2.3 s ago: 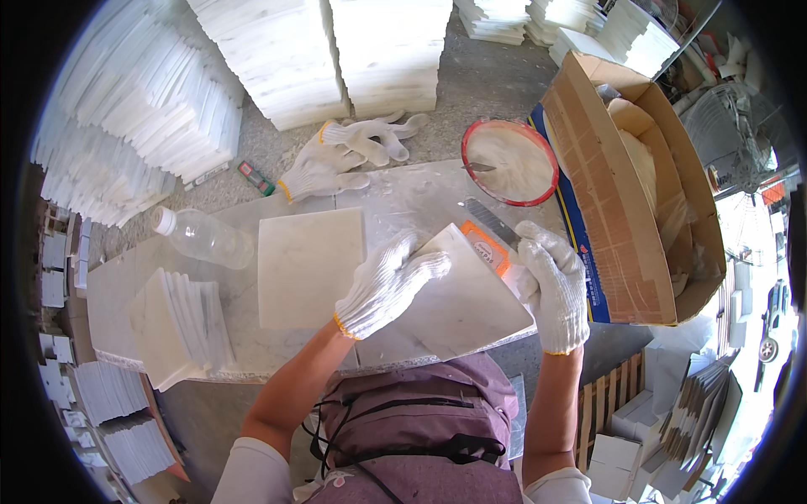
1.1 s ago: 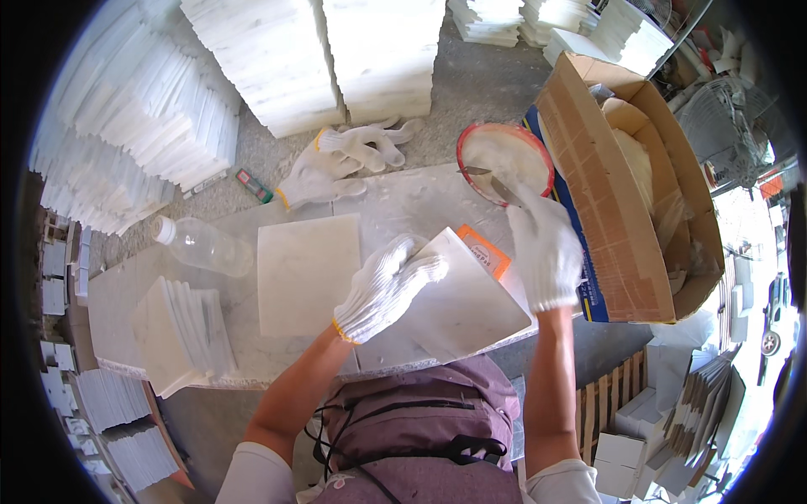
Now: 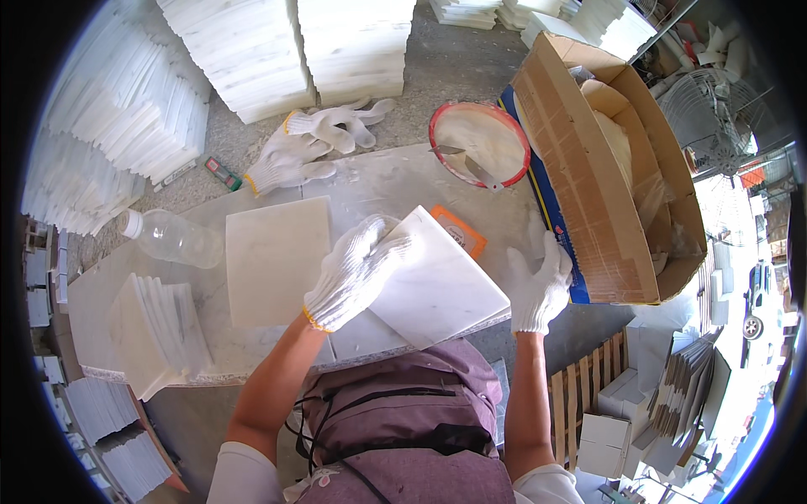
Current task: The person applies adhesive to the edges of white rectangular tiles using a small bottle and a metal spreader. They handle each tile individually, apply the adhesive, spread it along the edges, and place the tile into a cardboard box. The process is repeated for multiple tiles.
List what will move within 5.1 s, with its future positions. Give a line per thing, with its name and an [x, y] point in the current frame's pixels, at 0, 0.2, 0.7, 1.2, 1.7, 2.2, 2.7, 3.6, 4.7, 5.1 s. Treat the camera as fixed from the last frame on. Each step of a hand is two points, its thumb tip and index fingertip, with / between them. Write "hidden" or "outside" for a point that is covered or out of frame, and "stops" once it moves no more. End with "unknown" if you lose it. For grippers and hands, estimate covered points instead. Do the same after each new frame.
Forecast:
small white adhesive bottle: [540, 239] [540, 239] [551, 236] [541, 227] [518, 217] [489, 226] [481, 225] [479, 222] [551, 231] [544, 250]
right hand: [521, 257]/[554, 237] [524, 254]/[549, 233] [565, 248]/[564, 229] [546, 245]/[525, 220] [527, 231]/[523, 193] [507, 238]/[499, 201] [496, 234]/[489, 202] [493, 227]/[486, 198] [555, 249]/[533, 218] [531, 258]/[541, 246]

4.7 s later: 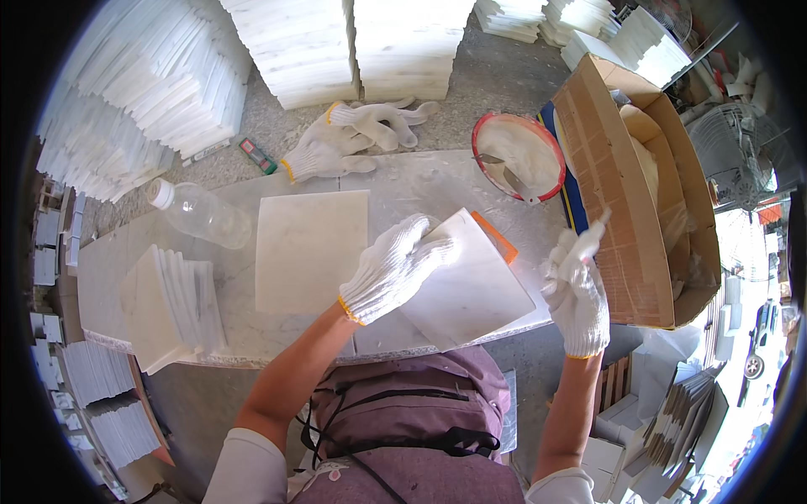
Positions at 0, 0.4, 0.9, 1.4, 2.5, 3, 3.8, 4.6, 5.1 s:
flat metal spreader blade: [517, 184] [517, 184] [517, 184] [517, 184] [528, 191] [520, 194] [508, 232] [511, 231] [546, 206]
small white adhesive bottle: [581, 249] [570, 267] [562, 273] [562, 273] [562, 273] [562, 273] hidden hidden hidden
right hand: [584, 267]/[564, 235] [557, 274]/[567, 263] [556, 295]/[587, 278] [514, 303]/[544, 277] [536, 196]/[537, 188] [547, 213]/[544, 203] [538, 254]/[538, 238] [539, 256]/[539, 239] [556, 221]/[559, 209]

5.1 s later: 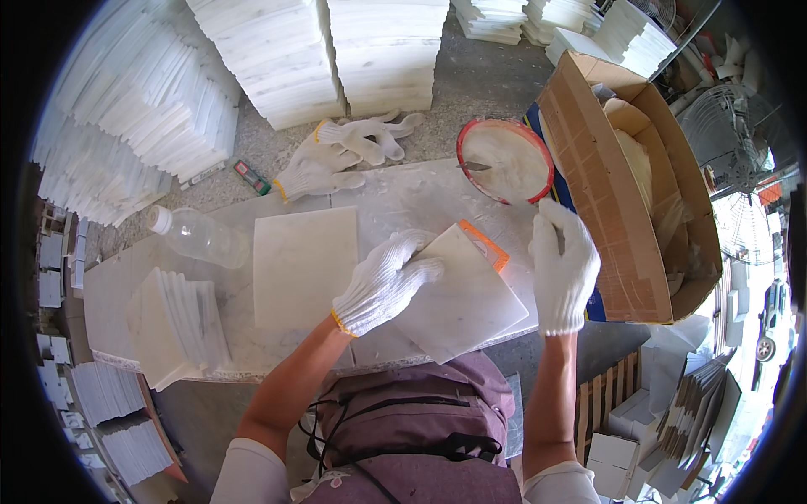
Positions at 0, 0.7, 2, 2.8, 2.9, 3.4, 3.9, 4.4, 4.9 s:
flat metal spreader blade: [530, 209] [508, 191] stops
small white adhesive bottle: hidden [552, 273] [533, 256] [502, 246] [501, 245] [499, 244] stops
right hand: [543, 222]/[545, 210] [559, 269]/[575, 247] [537, 272]/[548, 237] [505, 253]/[512, 223] stops

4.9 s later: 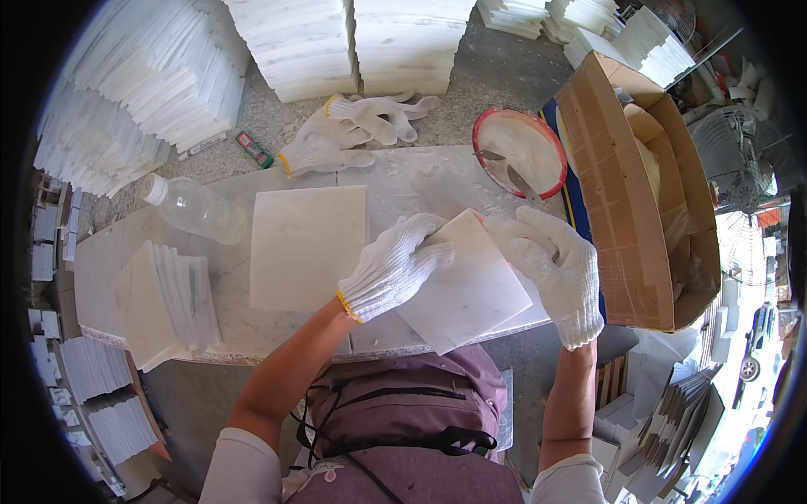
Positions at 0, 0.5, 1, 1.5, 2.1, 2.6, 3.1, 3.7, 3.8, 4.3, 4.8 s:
white square marble tile: [460, 280] [461, 280] [460, 279] [460, 281] [458, 283] [464, 302] [469, 321] [443, 283] [442, 264] [482, 188] [439, 237]
small white adhesive bottle: [508, 233] [508, 234] [568, 273] [560, 265] stops
left hand: [447, 254]/[440, 233] [447, 254]/[440, 233] [447, 250]/[432, 238] [445, 250]/[433, 238] [448, 254]/[433, 247] [471, 263]/[465, 244] [478, 263]/[488, 234] [353, 257]/[354, 241] [370, 263]/[358, 233] [453, 223]/[457, 176] [373, 254]/[404, 223]
right hand: [514, 244]/[525, 215] [515, 244]/[523, 215] [569, 280]/[560, 255] [546, 270]/[571, 253] [519, 310]/[537, 277] [527, 308]/[510, 301] [517, 330]/[500, 322] [496, 321]/[491, 311] [504, 301]/[492, 290] [473, 261]/[466, 235] [468, 298]/[460, 277]

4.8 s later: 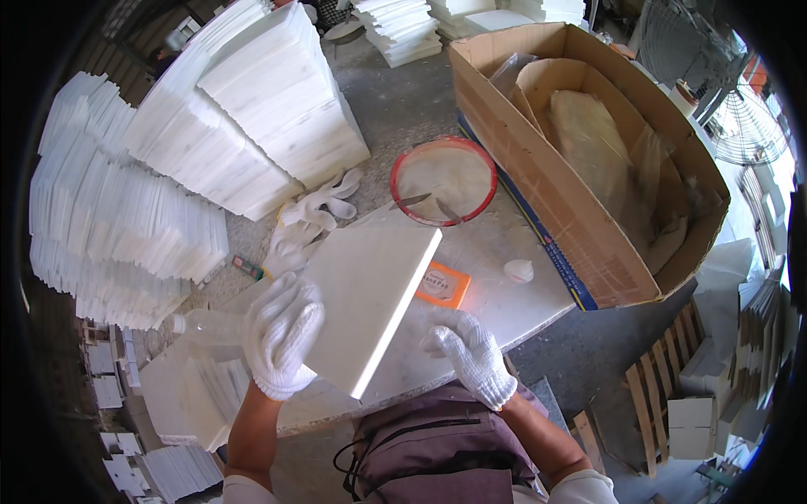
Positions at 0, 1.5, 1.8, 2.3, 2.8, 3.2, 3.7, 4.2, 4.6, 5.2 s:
white square marble tile: [362, 300] [349, 216] [354, 208] [350, 201] [351, 200] [342, 207] [314, 331] [318, 344] stops
flat metal spreader blade: [448, 210] [441, 212] [442, 197] [446, 207] [433, 196] [479, 204] [432, 286] [371, 287] [343, 295] [337, 314]
left hand: [322, 328]/[316, 303] [317, 228]/[336, 212] [324, 215]/[345, 199] [323, 209]/[345, 193] [326, 202]/[346, 186] [287, 230]/[292, 202] [273, 328]/[279, 320] [283, 338]/[275, 326] [300, 367]/[270, 338] [369, 414]/[343, 359]
right hand: [439, 334]/[433, 316] [461, 219]/[464, 209] [463, 215]/[460, 205] [461, 216]/[465, 205] [459, 209]/[462, 195] [476, 238]/[462, 226] [438, 313]/[427, 308] [405, 302]/[399, 280] [376, 287]/[368, 276] [365, 293]/[350, 287]

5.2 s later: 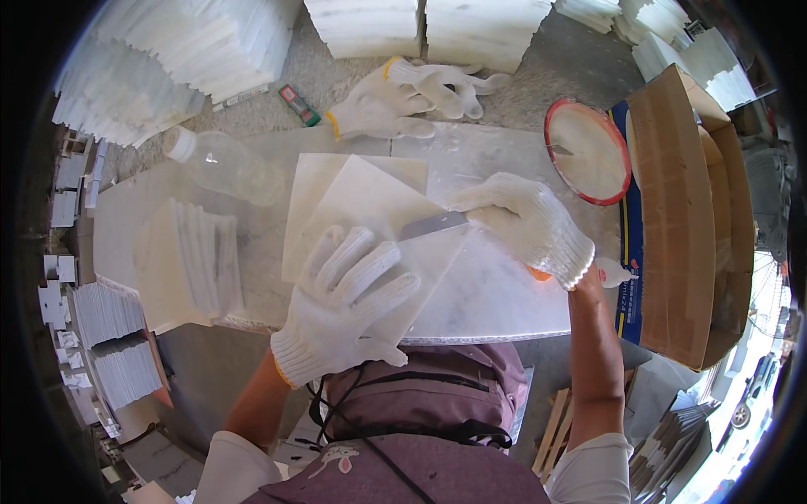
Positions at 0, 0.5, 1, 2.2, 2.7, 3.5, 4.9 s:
white square marble tile: [376, 246] [379, 243] [381, 243] [380, 247] [379, 243] [385, 279] [393, 281]
flat metal spreader blade: [432, 224] [435, 220] [437, 211] [432, 235] [440, 317] [495, 248] [464, 264]
left hand: [408, 359]/[409, 282] [408, 358]/[410, 284] [406, 356]/[411, 284] [408, 353]/[410, 280] [429, 346]/[421, 298] [431, 246]/[439, 207] [422, 233]/[432, 202]
right hand: [474, 215]/[457, 198] [478, 220]/[463, 201] [487, 227]/[471, 203] [486, 252]/[469, 233] [439, 359]/[438, 314] [516, 286]/[510, 245] [486, 303]/[475, 261]

